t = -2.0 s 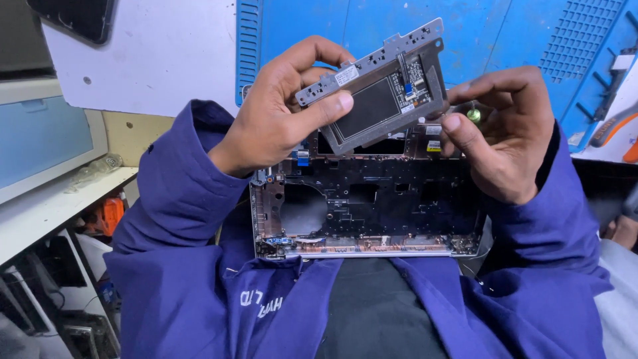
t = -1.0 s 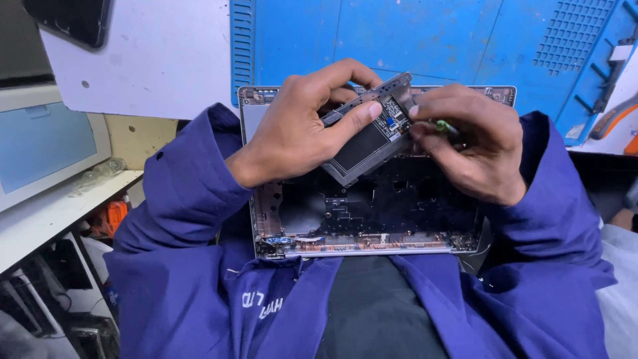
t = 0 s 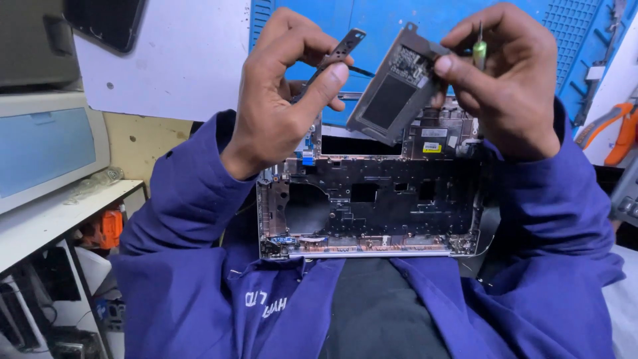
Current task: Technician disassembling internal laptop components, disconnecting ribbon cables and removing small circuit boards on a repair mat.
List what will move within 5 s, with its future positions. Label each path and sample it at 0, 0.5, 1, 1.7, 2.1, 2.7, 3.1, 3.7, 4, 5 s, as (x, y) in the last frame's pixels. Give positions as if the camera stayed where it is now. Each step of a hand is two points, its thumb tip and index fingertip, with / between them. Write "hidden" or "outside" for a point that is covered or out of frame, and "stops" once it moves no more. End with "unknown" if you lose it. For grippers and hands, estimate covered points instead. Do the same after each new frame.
gray touchpad module: (399, 88) (381, 54) (381, 54) (381, 54) (381, 54) (381, 54) (381, 54) (381, 54) (377, 62) (380, 71)
touchpad button bar with ribbon cable: (331, 60) (335, 79) (381, 92) (389, 116) (382, 125) (376, 130) (382, 130) (435, 56) (481, 18) (495, 41)
green precision screwdriver: (480, 51) (482, 22) (472, 71) (464, 101) (436, 114) (427, 145) (440, 139) (479, 92) (475, 98) (459, 120)
left hand: (345, 69)/(347, 61) (339, 70)/(335, 61) (371, 97)/(357, 93) (369, 102)/(368, 91) (354, 93)/(363, 95) (342, 99)/(360, 99) (352, 97)/(362, 101) (345, 86)/(361, 39) (338, 24)/(396, 12) (339, 51)/(330, 49)
right hand: (433, 59)/(454, 41) (442, 18)/(454, 9) (427, 81)/(432, 68) (460, 124)/(422, 109) (406, 142)/(400, 127) (406, 167)/(388, 161) (403, 161)/(387, 151) (449, 95)/(443, 90) (505, 49)/(489, 52) (424, 121)/(424, 95)

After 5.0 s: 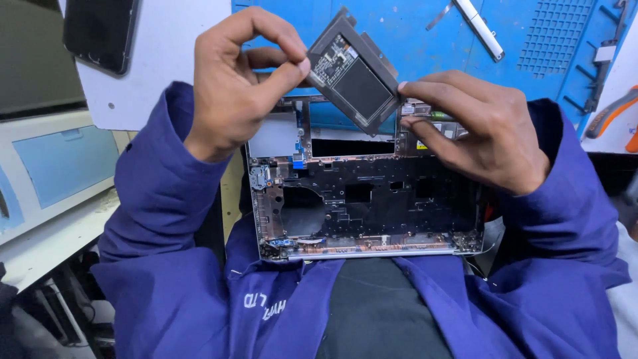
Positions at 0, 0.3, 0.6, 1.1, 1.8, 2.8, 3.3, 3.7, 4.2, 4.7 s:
gray touchpad module: (352, 73) (353, 119) (356, 134) (354, 134) (351, 126) (352, 125) (350, 126) (351, 127) (346, 126) (352, 130)
green precision screwdriver: (440, 116) (427, 142) (414, 155) (397, 173) hidden hidden (397, 170) (410, 163) (440, 147) (417, 149)
left hand: (311, 56)/(298, 55) (308, 130)/(285, 131) (316, 153)/(311, 141) (314, 151)/(308, 149) (309, 156)/(317, 156) (313, 128)/(310, 116) (312, 155)/(297, 144) (302, 153)/(297, 142) (313, 153)/(301, 119) (327, 153)/(310, 106)
right hand: (405, 119)/(402, 93) (386, 167)/(398, 109) (397, 155)/(393, 138) (402, 154)/(392, 147) (392, 152)/(389, 144) (400, 152)/(388, 144) (405, 150)/(387, 144) (416, 148)/(399, 142) (426, 138)/(419, 122) (413, 147)/(405, 127)

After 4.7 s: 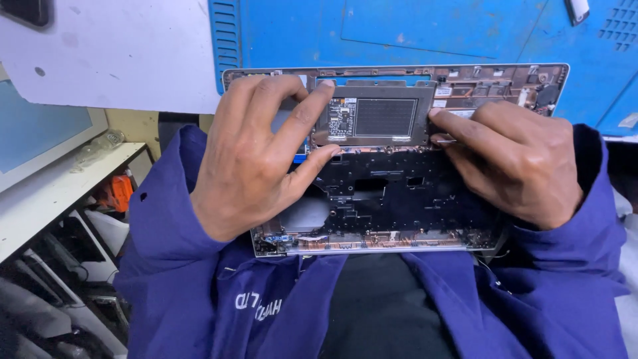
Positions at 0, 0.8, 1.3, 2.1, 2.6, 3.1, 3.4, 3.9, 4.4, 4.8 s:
green precision screwdriver: (452, 141) (450, 146) (447, 149) (447, 147) (448, 145) (447, 144) (439, 145) (441, 144) stops
left hand: (342, 146)/(325, 88) (377, 139)/(350, 78) (389, 82)/(346, 77) (350, 128)/(344, 85) (342, 109)/(344, 84) (319, 155)/(306, 141) (306, 137)/(308, 137) (322, 146)/(306, 138) (312, 137)/(304, 136) (313, 136)/(304, 139)
right hand: (445, 136)/(440, 112) (432, 142)/(436, 131) (435, 144)/(434, 132) (434, 150)/(426, 129) (430, 151)/(424, 127) (430, 151)/(428, 127) (427, 145)/(428, 132) (428, 141)/(430, 132) (447, 133)/(441, 121) (437, 141)/(434, 131)

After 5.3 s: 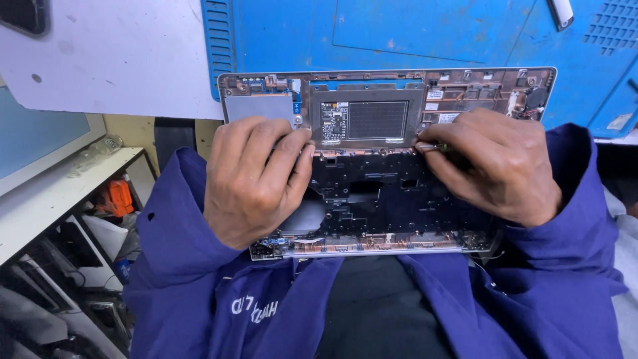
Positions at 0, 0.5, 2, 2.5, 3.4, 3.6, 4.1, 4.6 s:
gray touchpad module: (366, 118) (367, 112) (372, 183) (369, 160) (363, 109) stops
green precision screwdriver: (444, 148) (457, 135) (479, 150) (480, 188) (422, 172) (423, 166) (423, 161) (427, 160)
left hand: (311, 140)/(303, 131) (320, 145)/(303, 125) (326, 169)/(335, 157) (322, 181)/(323, 172) (321, 141)/(316, 143) (323, 132)/(316, 139) (322, 130)/(319, 134) (314, 126)/(315, 135)
right hand: (421, 149)/(425, 135) (430, 142)/(436, 126) (445, 157)/(438, 148) (445, 189)/(439, 166) (420, 150)/(415, 135) (426, 144)/(413, 129) (426, 137)/(409, 126) (419, 134)/(409, 119)

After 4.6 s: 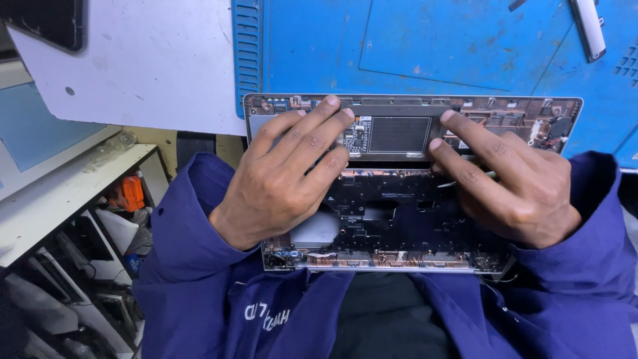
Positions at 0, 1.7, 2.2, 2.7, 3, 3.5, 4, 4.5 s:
gray touchpad module: (391, 131) (403, 141) (401, 132) (394, 142) (387, 138) (388, 135) stops
touchpad button bar with ribbon cable: (587, 23) (587, 23) (587, 23) (587, 23) (587, 23) (587, 23) outside outside
green precision screwdriver: (451, 183) hidden hidden hidden (610, 90) (612, 20) outside (580, 26)
left hand: (340, 146)/(340, 154) (374, 129)/(389, 116) (350, 125)/(391, 111) (351, 119)/(385, 109) (335, 116)/(380, 101) (340, 111)/(380, 100) (350, 117)/(381, 99) (366, 163)/(388, 103)
right hand: (443, 157)/(434, 142) (472, 154)/(449, 135) unknown

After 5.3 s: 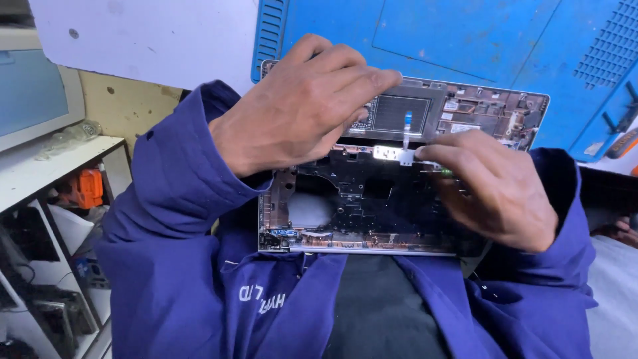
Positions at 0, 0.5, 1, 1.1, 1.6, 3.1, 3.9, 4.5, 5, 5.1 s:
gray touchpad module: (394, 112) (391, 112) (386, 110) (386, 109) (394, 103) (398, 101) (392, 97) (396, 97) (399, 96) (400, 94)
touchpad button bar with ribbon cable: (391, 154) (365, 146) (360, 145) (361, 144) (380, 137) stops
green precision screwdriver: (446, 172) (396, 174) (386, 174) (386, 172) (502, 156) (426, 151) (396, 120) (390, 126) stops
left hand: (361, 106)/(394, 78) (362, 101)/(390, 79) (361, 102)/(388, 79) (362, 99)/(387, 78) (367, 97)/(380, 91) (374, 100)/(379, 91) (372, 105)/(375, 96) (370, 108)/(360, 105) (369, 109)/(365, 105) (371, 111)/(369, 105)
right hand: (437, 167)/(423, 152) (403, 158)/(385, 148) (401, 158)/(379, 145) (400, 158)/(379, 145) (468, 143)/(470, 119) (435, 138)/(416, 128) (402, 124)/(403, 111) stops

